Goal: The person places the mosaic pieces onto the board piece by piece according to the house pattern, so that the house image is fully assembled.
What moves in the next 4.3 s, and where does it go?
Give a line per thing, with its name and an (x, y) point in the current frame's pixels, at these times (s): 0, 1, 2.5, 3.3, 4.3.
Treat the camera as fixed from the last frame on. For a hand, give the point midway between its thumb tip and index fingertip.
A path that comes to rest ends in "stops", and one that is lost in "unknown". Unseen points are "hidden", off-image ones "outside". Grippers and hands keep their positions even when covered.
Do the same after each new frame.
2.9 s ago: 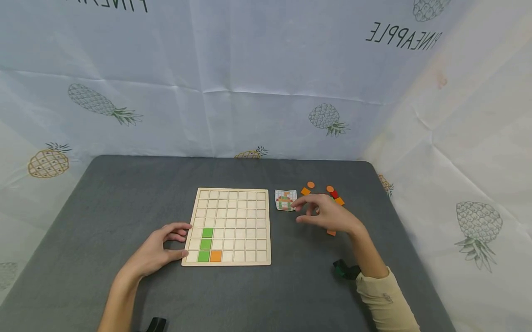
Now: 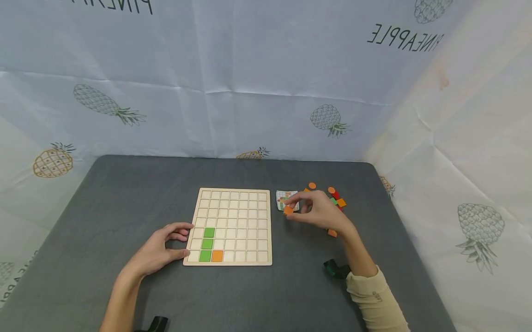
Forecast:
light orange square tile: (288, 211) (230, 247) (229, 256) stops
right hand: (287, 215) (226, 253) (245, 242) (294, 215) (319, 206)

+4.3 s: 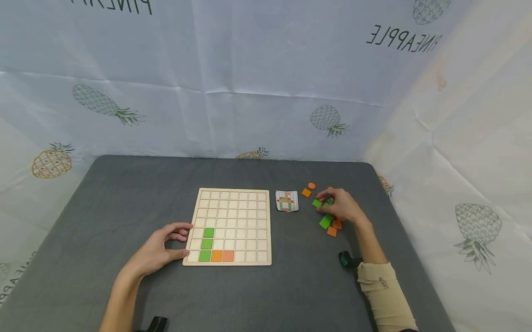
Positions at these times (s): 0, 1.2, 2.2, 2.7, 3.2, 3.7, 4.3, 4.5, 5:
green square tile: (318, 203) (294, 208) (250, 225) (242, 232) stops
right hand: (318, 206) (294, 211) (249, 228) (240, 235) (242, 236) (251, 231) (286, 216) (300, 213) (322, 208)

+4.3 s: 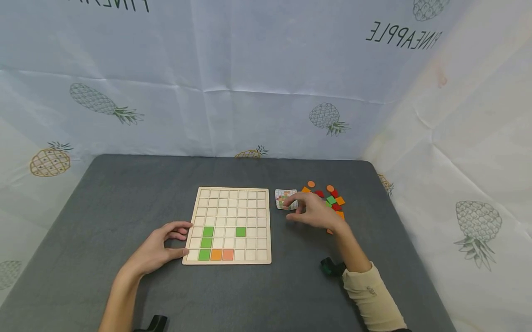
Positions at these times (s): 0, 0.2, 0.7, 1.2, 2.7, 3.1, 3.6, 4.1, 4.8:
green square tile: (326, 205) (326, 205) (326, 205) (327, 206) (303, 208) (279, 211) (255, 224) (240, 240) (240, 244)
right hand: (285, 215) (300, 212) (322, 207) (327, 208) (301, 210) (277, 216) (251, 229) (237, 245) (239, 246)

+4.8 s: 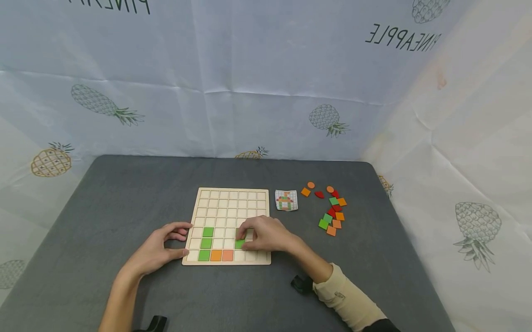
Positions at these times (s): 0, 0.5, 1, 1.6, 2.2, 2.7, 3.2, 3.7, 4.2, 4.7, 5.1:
green square tile: (323, 224) (323, 224) hidden hidden (323, 224) (322, 227) (318, 225) (291, 222) (260, 232) (242, 248) (239, 254)
right hand: (239, 247) (250, 237) (278, 226) (312, 225) (324, 228) (323, 230) (317, 228) (290, 226) (258, 235) (239, 252) (236, 258)

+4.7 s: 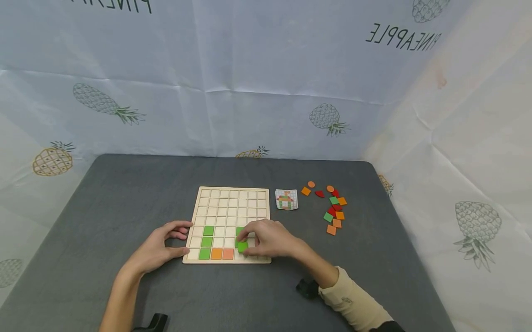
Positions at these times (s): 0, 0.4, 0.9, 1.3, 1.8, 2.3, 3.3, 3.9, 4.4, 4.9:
right hand: (240, 251) (236, 256) (239, 256) (241, 254) (258, 239) (283, 219) (305, 196) (305, 195) (306, 198) (299, 196)

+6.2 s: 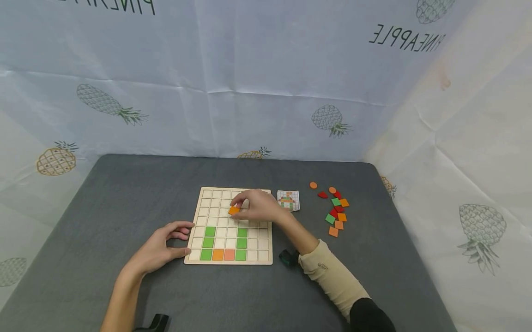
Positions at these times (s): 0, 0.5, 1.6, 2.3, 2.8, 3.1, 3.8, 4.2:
orange square tile: (234, 210) (215, 217) (212, 221) stops
right hand: (230, 215) (211, 222) (215, 222) (242, 213) (269, 208) (290, 204) (328, 205) (341, 205)

